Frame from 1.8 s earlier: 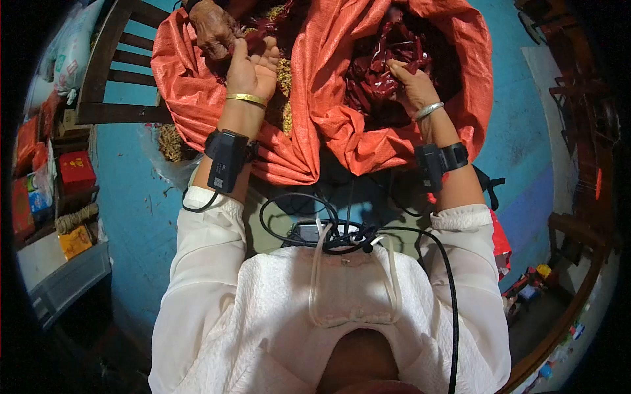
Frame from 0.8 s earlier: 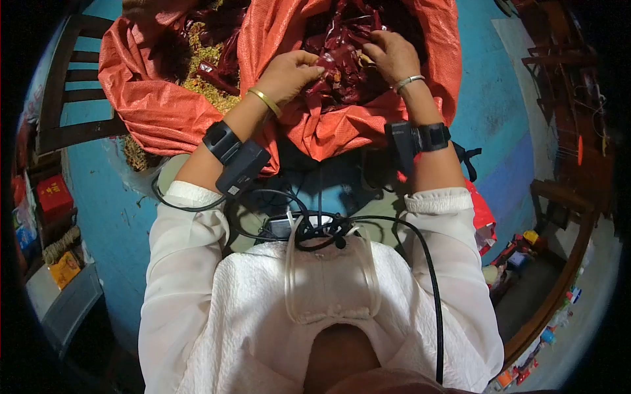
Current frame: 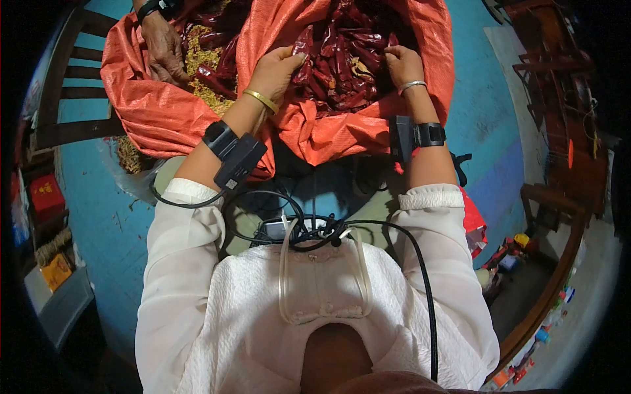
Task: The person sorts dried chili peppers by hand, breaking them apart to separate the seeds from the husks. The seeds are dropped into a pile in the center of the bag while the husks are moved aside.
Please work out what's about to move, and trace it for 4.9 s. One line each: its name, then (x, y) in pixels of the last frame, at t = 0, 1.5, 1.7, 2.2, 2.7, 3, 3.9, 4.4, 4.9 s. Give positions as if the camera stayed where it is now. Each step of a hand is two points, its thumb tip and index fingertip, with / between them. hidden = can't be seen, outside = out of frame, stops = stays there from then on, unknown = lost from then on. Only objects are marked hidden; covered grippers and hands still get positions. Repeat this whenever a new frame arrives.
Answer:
bunch of dried red chili peppers: (303, 56) (295, 49) (236, 39) hidden hidden hidden hidden hidden hidden
bunch of dried red chili peppers: hidden hidden hidden hidden hidden hidden (299, 70) (300, 72) (313, 76)
left hand: (304, 53)/(308, 51) (295, 49)/(297, 41) (229, 25)/(232, 23) (154, 38)/(175, 38) (291, 38)/(312, 45) (303, 50)/(298, 50) (299, 57)/(303, 53) (303, 60)/(307, 58) (314, 65)/(318, 61)
right hand: (385, 53)/(385, 51) (342, 51)/(336, 50) (336, 52)/(331, 52) (349, 68)/(356, 67) (330, 78)/(331, 65) (347, 70)/(350, 63) (329, 51)/(331, 39) (344, 56)/(344, 51) (367, 60)/(365, 60)

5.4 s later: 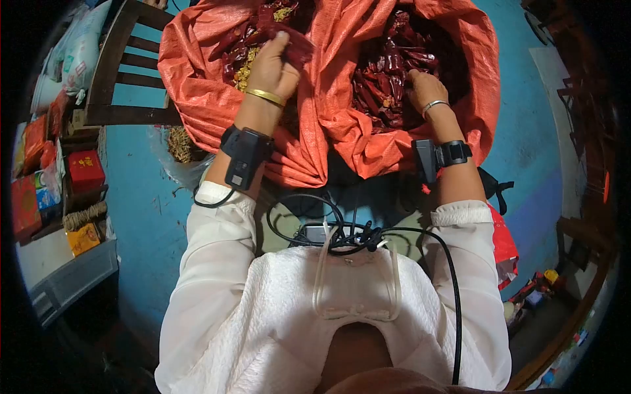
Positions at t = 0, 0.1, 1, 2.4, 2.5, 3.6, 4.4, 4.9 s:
bunch of dried red chili peppers: (295, 45) (258, 45) hidden hidden hidden hidden hidden hidden
bunch of dried red chili peppers: hidden hidden (368, 89) (361, 70) (363, 68) (362, 66) (368, 75) (369, 78)
left hand: (283, 34)/(286, 28) (234, 42)/(256, 34) (374, 82)/(378, 87) (368, 68)/(371, 73) (369, 68)/(372, 73) (368, 67)/(371, 72) (372, 70)/(375, 75) (372, 71)/(376, 75)
right hand: (410, 88)/(412, 80) (410, 86)/(410, 75) (377, 83)/(373, 73) (414, 86)/(417, 72) (413, 88)/(412, 71) (381, 90)/(392, 84) (367, 120)/(373, 106) (390, 85)/(394, 72)

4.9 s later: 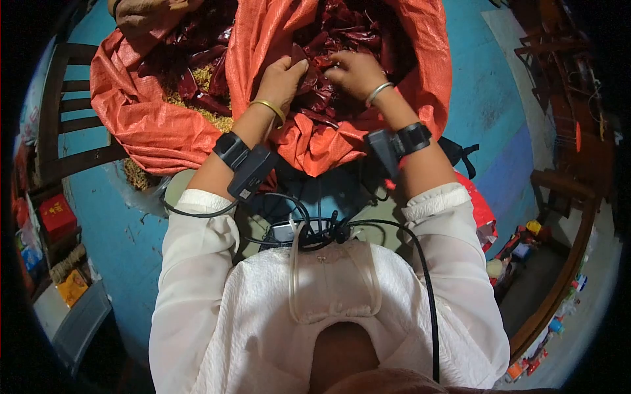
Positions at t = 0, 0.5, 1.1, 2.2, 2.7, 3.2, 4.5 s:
bunch of dried red chili peppers: (304, 69) (291, 65) (280, 54) (287, 54) (304, 69) (308, 70) hidden
left hand: (305, 62)/(311, 65) (294, 57)/(298, 63) (283, 48)/(288, 50) (289, 49)/(294, 51) (311, 62)/(316, 65) (315, 65)/(319, 67) (152, 54)/(186, 32)
right hand: (328, 72)/(331, 58) (332, 41)/(332, 20) (337, 59)/(336, 47) (319, 72)/(327, 59) (324, 70)/(328, 64) (343, 75)/(353, 58) (326, 87)/(331, 76)

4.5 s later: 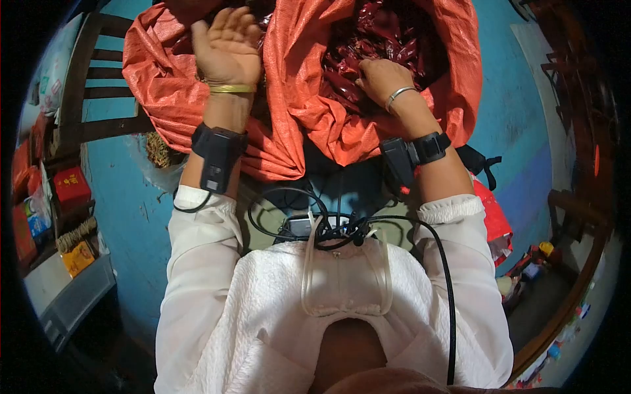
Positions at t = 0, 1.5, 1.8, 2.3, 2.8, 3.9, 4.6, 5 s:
bunch of dried red chili peppers: hidden (335, 49) (331, 47) (322, 52) (340, 58) hidden hidden hidden
left hand: (192, 28)/(228, 11) (340, 54)/(342, 52) (332, 50)/(333, 50) (335, 51)/(333, 51) (348, 57)/(347, 60) (339, 54)/(345, 63) (339, 53)/(344, 56) (339, 55)/(341, 57)
right hand: (361, 80)/(366, 70) (362, 54)/(358, 54) (348, 82)/(355, 74) (355, 76)/(361, 73) (360, 63)/(364, 63) (349, 77)/(361, 74) (371, 55)/(378, 48) (374, 72)/(385, 67)

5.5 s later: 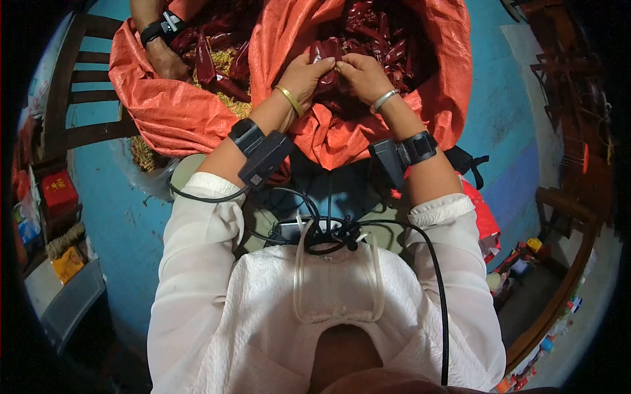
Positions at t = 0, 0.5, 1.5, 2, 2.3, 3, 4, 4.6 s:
dried red chili pepper: hidden hidden hidden hidden (335, 68) (329, 68) (330, 66) (255, 19)
left hand: (330, 58)/(333, 54) (328, 46)/(336, 47) (331, 57)/(331, 57) (325, 60)/(330, 66) (328, 59)/(330, 61) (333, 63)/(335, 61) (334, 61)/(339, 60) (238, 9)/(260, 4)
right hand: (336, 66)/(337, 70) (358, 65)/(368, 64) (349, 73)/(348, 70) (348, 75)/(350, 57) (341, 68)/(344, 60) (389, 53)/(387, 48) (404, 32)/(406, 28) (368, 47)/(375, 47)

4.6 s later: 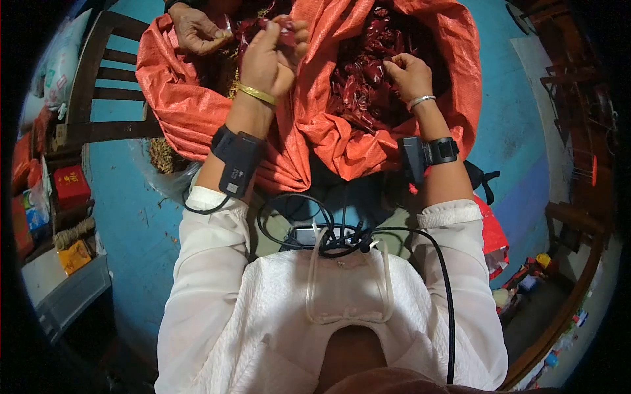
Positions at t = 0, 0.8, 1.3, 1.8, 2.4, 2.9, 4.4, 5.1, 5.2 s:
dried red chili pepper: hidden (363, 85) (353, 81) (339, 46) hidden hidden hidden hidden hidden
left hand: (267, 23)/(288, 20) (367, 101)/(358, 86) (361, 91)/(355, 96) (333, 47)/(338, 49) (262, 31)/(316, 28) (354, 76)/(355, 76) (336, 59)/(338, 59) stops
right hand: (385, 65)/(391, 65) (381, 60)/(375, 73) (394, 72)/(404, 71) (395, 76)/(403, 72) (372, 76)/(381, 67) (373, 78)/(379, 70) (351, 67)/(348, 54) (369, 72)/(370, 65) (362, 69)/(363, 56)

